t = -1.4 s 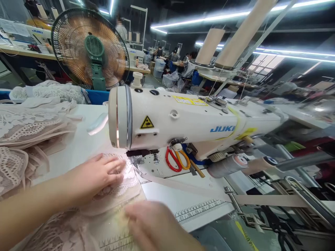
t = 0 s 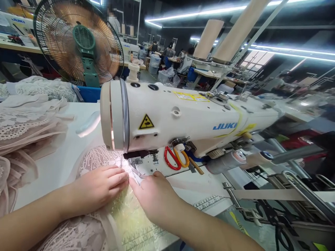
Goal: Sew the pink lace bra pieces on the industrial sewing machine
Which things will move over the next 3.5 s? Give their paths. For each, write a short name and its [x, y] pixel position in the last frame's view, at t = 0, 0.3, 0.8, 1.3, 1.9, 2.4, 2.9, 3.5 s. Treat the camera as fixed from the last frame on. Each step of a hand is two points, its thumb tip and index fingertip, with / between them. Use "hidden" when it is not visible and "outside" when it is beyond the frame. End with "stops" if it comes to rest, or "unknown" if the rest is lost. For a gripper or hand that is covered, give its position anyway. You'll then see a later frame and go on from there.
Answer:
pink lace bra piece: [94, 206] [94, 197] [89, 192] [95, 194] [101, 195] [105, 195] [106, 188] [107, 183]
left hand: [120, 185]/[132, 186] [116, 176]/[130, 175] [114, 163]/[123, 164] unknown
right hand: [147, 201]/[133, 183] [143, 200]/[130, 169] [145, 201]/[130, 171] [144, 212]/[141, 209] [133, 201]/[131, 208] [137, 196]/[129, 182] [142, 189]/[131, 175] [153, 222]/[135, 203]

